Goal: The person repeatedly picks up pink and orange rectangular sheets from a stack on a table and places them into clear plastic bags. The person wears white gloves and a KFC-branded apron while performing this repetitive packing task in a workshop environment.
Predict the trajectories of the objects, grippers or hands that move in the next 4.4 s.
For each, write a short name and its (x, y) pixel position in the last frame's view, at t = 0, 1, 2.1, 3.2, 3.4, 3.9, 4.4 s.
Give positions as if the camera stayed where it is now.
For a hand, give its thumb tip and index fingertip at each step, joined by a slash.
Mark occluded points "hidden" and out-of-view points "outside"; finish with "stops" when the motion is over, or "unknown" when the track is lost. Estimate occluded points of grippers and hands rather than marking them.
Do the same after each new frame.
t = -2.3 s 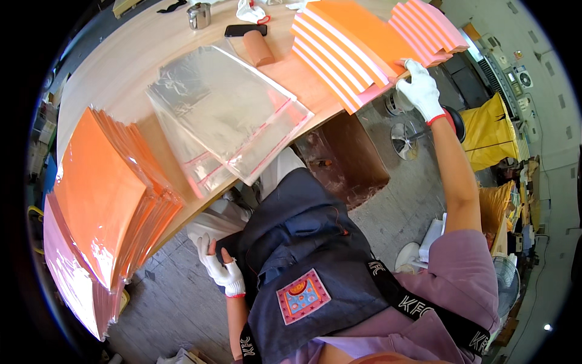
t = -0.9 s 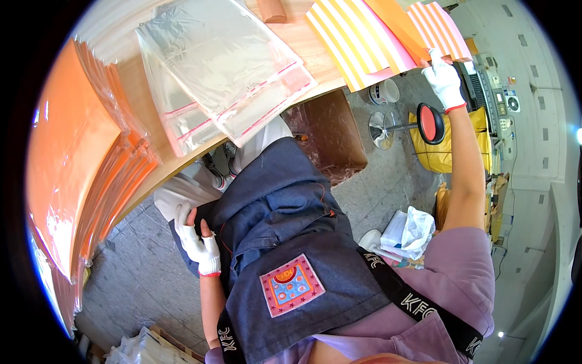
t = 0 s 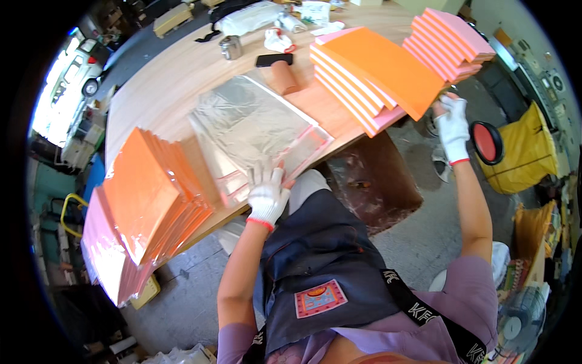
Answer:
orange paper sheaf: (387, 66) (329, 153) (301, 153) (269, 140) stops
clear plastic bag: (257, 127) (239, 121) (243, 125) (273, 148) stops
left hand: (291, 184)/(281, 166) (234, 167)/(234, 159) (249, 175)/(253, 155) (283, 219)/(288, 219) (274, 214)/(278, 215) (261, 221)/(267, 223) (259, 224)/(266, 224)
right hand: (432, 103)/(445, 95) (387, 149)/(375, 148) (343, 173)/(335, 169) (300, 170)/(294, 168) (294, 206)/(285, 205) (279, 207)/(281, 200) (269, 227)/(273, 222)

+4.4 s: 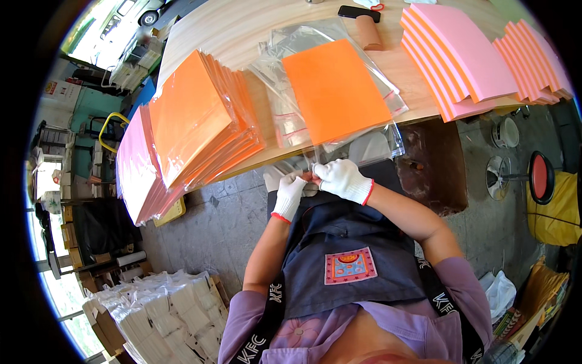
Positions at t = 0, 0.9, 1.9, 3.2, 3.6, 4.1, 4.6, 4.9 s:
orange paper sheaf: (336, 91) (339, 90) (338, 118) (186, 100) (198, 107) stops
clear plastic bag: (339, 100) (340, 99) (338, 118) (186, 100) (198, 107) stops
left hand: (307, 173)/(314, 175) (320, 163)/(328, 153) (302, 157)/(303, 153) (193, 146)/(183, 129) (189, 179)/(175, 163) (316, 212)/(318, 200) stops
right hand: (317, 179)/(322, 175) (400, 134)/(396, 119) (392, 135)/(385, 141) (321, 89)/(314, 90) (487, 89)/(497, 75) (491, 94)/(497, 81) stops

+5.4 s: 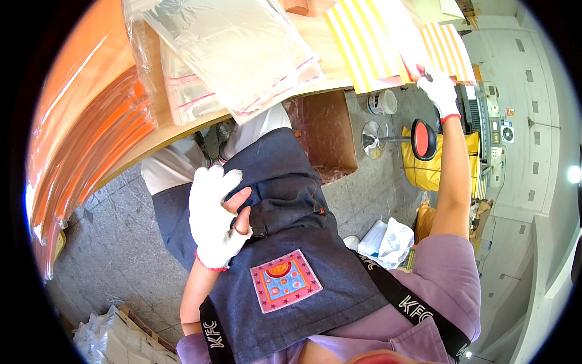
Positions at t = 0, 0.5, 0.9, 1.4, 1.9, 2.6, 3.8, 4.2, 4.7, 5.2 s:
clear plastic bag: (232, 50) (232, 50) (232, 50) (232, 50) (232, 50) (232, 50) (232, 50) (232, 50) (232, 50) (228, 35)
left hand: (242, 206)/(241, 194) (240, 210)/(239, 196) (250, 205)/(251, 192) (461, 280)/(481, 279) (402, 86)/(420, 74) (385, 60)/(395, 51) (384, 62)/(395, 51) (387, 53)/(397, 47) (391, 53)/(394, 40) (255, 99)/(245, 75)
right hand: (413, 76)/(420, 66) (411, 77)/(419, 66) (413, 83)/(417, 67) (407, 79)/(410, 65) (399, 77)/(403, 66) (393, 73)/(401, 66) (395, 72)/(403, 70) (403, 70)/(408, 66) (435, 72)/(416, 64) (428, 58)/(420, 51)

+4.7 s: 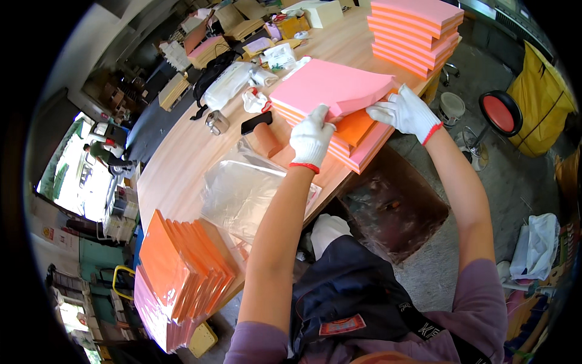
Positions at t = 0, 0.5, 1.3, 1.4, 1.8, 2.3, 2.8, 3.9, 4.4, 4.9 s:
pink paper sheaf: (329, 86) (334, 82) (311, 241) (311, 239) (300, 222) (290, 225) (281, 224) (263, 206) (267, 205) (268, 206)
clear plastic bag: (244, 194) (247, 204) (243, 198) (241, 198) (236, 200) (234, 208) (252, 213) (265, 215) (269, 214) (271, 215)
left hand: (335, 127)/(326, 115) (288, 234)/(274, 223) (251, 242)/(246, 231) (250, 243)/(245, 232) (242, 240)/(236, 227) (261, 251)/(246, 241) (289, 257)/(292, 255) (283, 274)/(289, 276) (283, 279)/(289, 277) (273, 279)/(268, 269)
right hand: (393, 81)/(380, 91) (377, 76)/(369, 77) (355, 216)/(348, 221) (357, 215)/(349, 220) (350, 219)/(343, 216) (342, 229)/(333, 222) (317, 237)/(315, 230) (294, 230)/(281, 223) (289, 279)/(290, 274) (417, 213)/(420, 211)

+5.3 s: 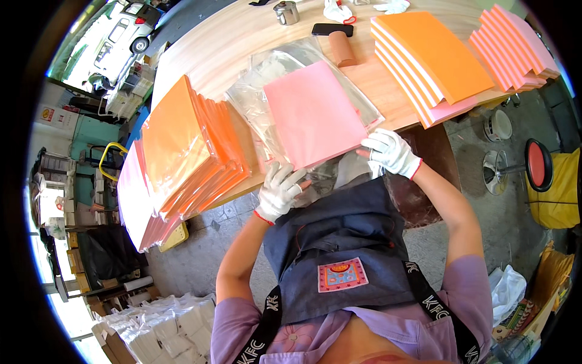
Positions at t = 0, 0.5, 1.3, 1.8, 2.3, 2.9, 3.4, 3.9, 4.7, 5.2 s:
pink paper sheaf: (314, 114) (322, 140) (320, 139) (220, 137) (126, 199) (132, 194) stops
orange paper sheaf: (435, 53) (435, 53) (435, 53) (435, 53) (435, 53) (435, 53) (442, 51) (434, 40) (360, 170) (352, 142)
clear plastic bag: (316, 120) (322, 140) (320, 139) (220, 137) (126, 199) (132, 194) stops
left hand: (301, 188)/(302, 182) (289, 189)/(294, 194) (296, 177)/(294, 172) (211, 227)/(198, 214) (128, 238)/(127, 231) (173, 261)/(168, 260) (282, 211)/(284, 203) (301, 153)/(298, 138) (283, 149)/(282, 135) (276, 143)/(282, 126)
right hand: (371, 155)/(372, 150) (375, 161)/(381, 167) (373, 139)/(367, 140) (306, 163)/(300, 127) (141, 191)/(154, 187) (348, 128)/(342, 117) (490, 85)/(480, 87) (483, 63)/(477, 62) (416, 166)/(403, 165) (400, 163)/(389, 165)

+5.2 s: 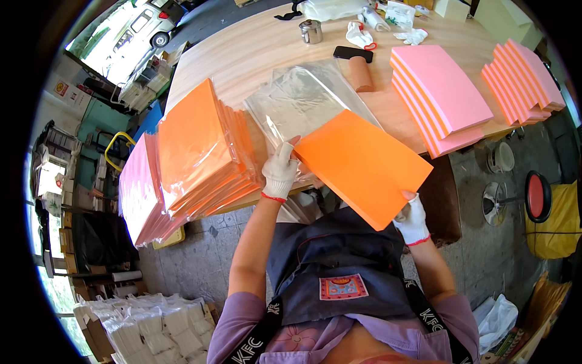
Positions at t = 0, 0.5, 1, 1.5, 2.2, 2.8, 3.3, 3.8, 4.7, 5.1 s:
orange paper sheaf: (362, 166) (350, 160) (343, 178) (338, 175) (336, 139) (333, 135) (335, 137) (337, 139) (334, 161) (335, 161)
clear plastic bag: (305, 114) (305, 116) (302, 128) (316, 145) (339, 147) (335, 146) (336, 147) (340, 150) (335, 161) (336, 161)
left hand: (291, 158)/(298, 143) (307, 168)/(305, 158) (308, 194)/(310, 189) (315, 207)/(318, 203) (326, 221)/(329, 222) (311, 213)/(314, 218) (304, 216)/(310, 219) (297, 214)/(298, 203) (293, 204)/(298, 207) (298, 199)/(302, 197)
right hand: (406, 190)/(396, 190) (388, 193)/(384, 184) (380, 206)/(375, 200) (365, 211)/(362, 208) (356, 176)/(352, 174) (344, 179)/(339, 166) (315, 222)/(319, 218) (442, 224)/(445, 223) (385, 180)/(386, 189) (387, 172)/(383, 173)

